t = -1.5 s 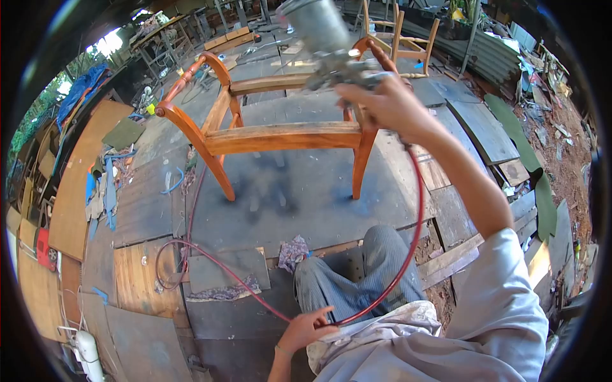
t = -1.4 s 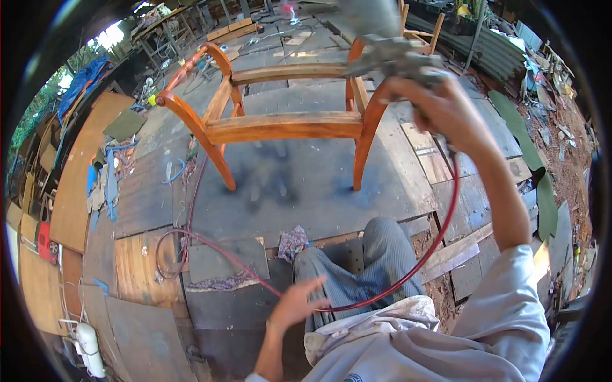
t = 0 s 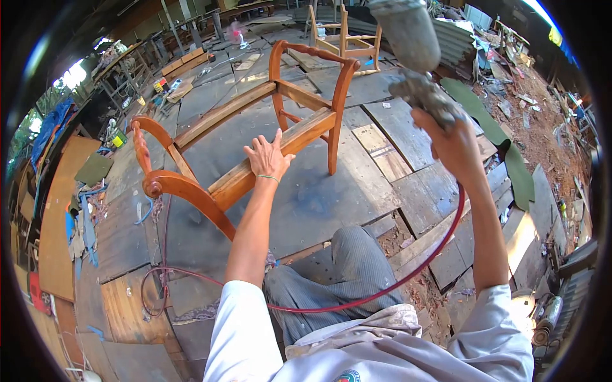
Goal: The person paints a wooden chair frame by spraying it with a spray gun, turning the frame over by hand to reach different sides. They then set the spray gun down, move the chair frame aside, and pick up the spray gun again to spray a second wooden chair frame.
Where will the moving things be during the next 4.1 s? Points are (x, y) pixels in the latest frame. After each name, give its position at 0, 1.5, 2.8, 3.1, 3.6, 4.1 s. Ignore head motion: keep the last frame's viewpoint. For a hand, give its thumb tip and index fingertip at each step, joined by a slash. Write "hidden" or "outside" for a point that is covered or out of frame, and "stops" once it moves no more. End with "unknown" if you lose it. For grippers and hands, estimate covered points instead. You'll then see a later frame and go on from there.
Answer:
metal spray gun with paint cup: (419, 80) (302, 14) (332, 41) (394, 100) (385, 161) (367, 175)
red air hose: (320, 310) (290, 264) (278, 296) (285, 312) (294, 320) (296, 324)
left hand: (293, 156)/(278, 131) (337, 261)/(328, 243) (306, 294)/(299, 283) (309, 315)/(300, 302) (318, 321)/(308, 307) (316, 325)/(305, 312)
right hand: (414, 110)/(420, 112) (288, 34)/(305, 29) (316, 56)/(330, 49) (382, 132)/(395, 118) (382, 187)/(390, 179) (366, 202)/(375, 193)

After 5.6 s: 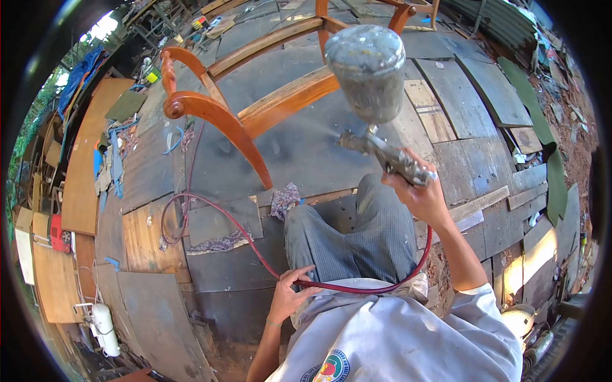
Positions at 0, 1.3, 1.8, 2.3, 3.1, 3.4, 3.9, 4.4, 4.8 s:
metal spray gun with paint cup: (371, 130) (306, 184) (262, 215) (238, 230) (206, 241) (270, 226) (405, 120) (443, 139) (452, 151)
orange varnished wooden chair frame: (273, 81) (273, 81) (273, 81) (273, 81) (273, 81) (273, 81) (273, 81) (280, 78) (250, 86)
red air hose: (296, 283) (290, 296) (287, 304) (286, 306) (291, 306) (294, 314) (268, 300) (279, 287) (288, 290)
left hand: (320, 290)/(313, 269) (326, 299)/(317, 278) (319, 309)/(309, 288) (315, 309)/(307, 291) (321, 306)/(313, 287) (298, 289)/(297, 271) (197, 120)/(207, 120) (212, 99)/(223, 104) (205, 115)/(214, 111)
right hand: (379, 180)/(385, 160) (325, 214)/(327, 195) (285, 243)/(282, 225) (285, 255)/(268, 238) (279, 262)/(253, 241) (328, 259)/(297, 230) (412, 191)/(406, 162) (439, 195)/(439, 184) (444, 201)/(447, 188)

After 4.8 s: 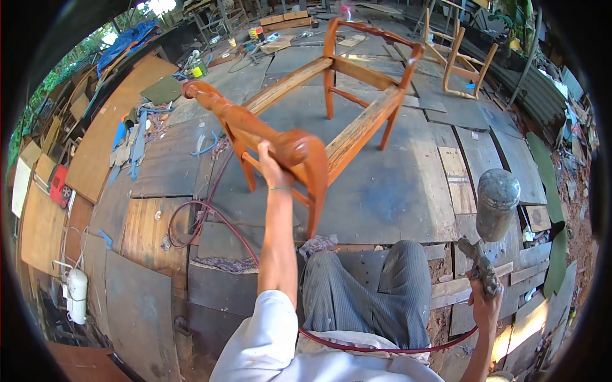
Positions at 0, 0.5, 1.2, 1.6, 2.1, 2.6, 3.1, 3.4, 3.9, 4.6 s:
metal spray gun with paint cup: (488, 239) (495, 228) (463, 239) (524, 180) (423, 47) (377, 49) (358, 44) (388, 47) (538, 138) (570, 230)
orange varnished wooden chair frame: (316, 124) (346, 116) stops
red air hose: (311, 336) (333, 341) (321, 334) (313, 332) (344, 279) (341, 270) (340, 268) (343, 274) (358, 305) (366, 343)
left hand: (264, 139)/(273, 138) (359, 143)/(343, 147) (354, 175)/(353, 150) (400, 287)/(400, 269) (400, 290)/(410, 270) (418, 282)/(420, 254) (418, 288)/(416, 252) (419, 293)/(420, 258) (391, 325)/(394, 307) (371, 346)/(380, 327)
right hand: (472, 280)/(475, 268) (480, 267)/(476, 264) (451, 280)/(454, 267) (509, 218)/(505, 218) (421, 67)/(433, 78) (381, 69)/(395, 68) (364, 65)/(374, 63) (392, 67)/(405, 71) (528, 180)/(527, 177) (542, 286)/(548, 270)

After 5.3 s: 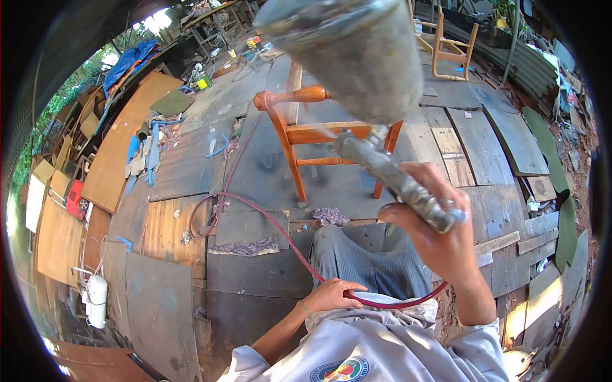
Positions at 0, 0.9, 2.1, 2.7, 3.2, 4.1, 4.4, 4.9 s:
metal spray gun with paint cup: (371, 124) (453, 168) (458, 181) (464, 116) (450, 60) (359, 26) (395, 52) (393, 117)
orange varnished wooden chair frame: (320, 100) (320, 100) (339, 99) (350, 70) (344, 55) (339, 54) (345, 54) (338, 60)
red air hose: (325, 283) (346, 301) (347, 296) (349, 288) (332, 273) (327, 266) (330, 270) (341, 264)
left hand: (361, 308)/(366, 290) (436, 240)/(435, 243) (325, 134)/(341, 116) (338, 84)/(352, 57) (331, 62)/(343, 38) (344, 60)/(340, 44) (343, 64)/(342, 35) (339, 72)/(343, 47)
right hand: (376, 219)/(392, 175) (437, 215)/(436, 205) (440, 226)/(447, 208) (441, 149)/(440, 145) (421, 78)/(423, 83) (351, 68)/(360, 64) (387, 105)/(391, 98) (388, 169)/(395, 151)

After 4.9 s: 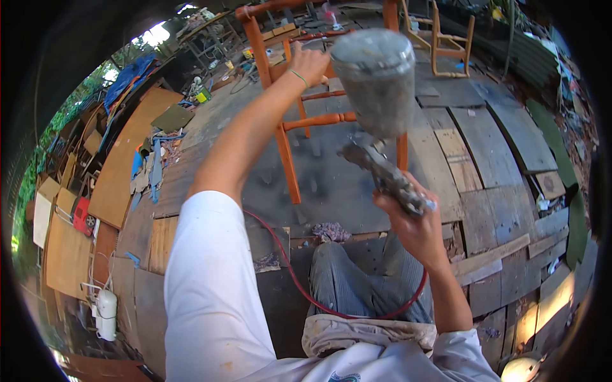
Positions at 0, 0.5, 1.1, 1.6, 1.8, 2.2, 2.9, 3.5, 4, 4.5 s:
metal spray gun with paint cup: (379, 138) (356, 183) (380, 147) (468, 157) (431, 132) (388, 129) (454, 184) (436, 179) (431, 169) (459, 181)
orange varnished wooden chair frame: (325, 69) (338, 80) (329, 82) (340, 80) (340, 84) (335, 96) (369, 116) stops
red air hose: (320, 307) (320, 299) (318, 305) (321, 306) (320, 307) (319, 307) (334, 312) (342, 304) (332, 299) (339, 305)
left hand: (326, 83)/(329, 55) (324, 87)/(330, 51) (326, 81)/(334, 48) (328, 86)/(336, 54) (329, 91)/(338, 58) (329, 101)/(339, 72) (373, 143)/(385, 115) (369, 182)/(376, 165) (313, 259)/(312, 247) (340, 270)/(341, 259)
right hand: (373, 201)/(383, 178) (364, 233)/(377, 217) (371, 204)/(386, 188) (449, 198)/(457, 191) (424, 173)/(428, 171) (385, 175)/(394, 181) (441, 229)/(448, 220) (425, 222)/(433, 218) (421, 204)/(430, 203) (442, 216)/(456, 206)

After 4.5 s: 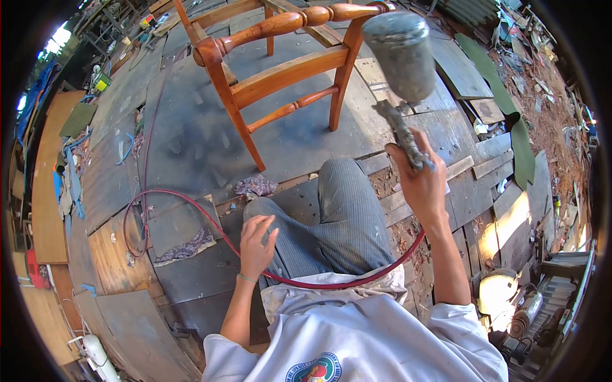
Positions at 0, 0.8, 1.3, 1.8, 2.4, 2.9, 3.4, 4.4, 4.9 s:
metal spray gun with paint cup: (402, 103) (418, 114) (477, 92) (453, 114) (425, 108) (457, 152) (442, 145) (260, 115) (284, 118)
orange varnished wooden chair frame: (279, 57) (279, 57) (279, 57) (279, 57) (279, 57) (252, 44) (220, 56) (139, 89) (139, 89)
red air hose: (287, 282) (299, 286) (315, 287) (309, 285) (280, 303) (289, 285) (281, 286) (256, 310) (265, 315)
left hand: (276, 231)/(273, 218) (311, 271)/(308, 256) (316, 276)/(315, 260) (319, 282)/(321, 266) (195, 125)/(198, 124) (203, 51)/(219, 55) (203, 75)/(213, 74) (207, 106)/(167, 120) (149, 75)/(111, 107)
right hand: (386, 147)/(402, 132) (404, 152)/(415, 143) (443, 129)/(451, 119) (436, 151)/(437, 145) (420, 172)/(411, 166) (450, 202)/(448, 196) (435, 198)/(434, 194) (282, 197)/(275, 154) (297, 200)/(298, 170)

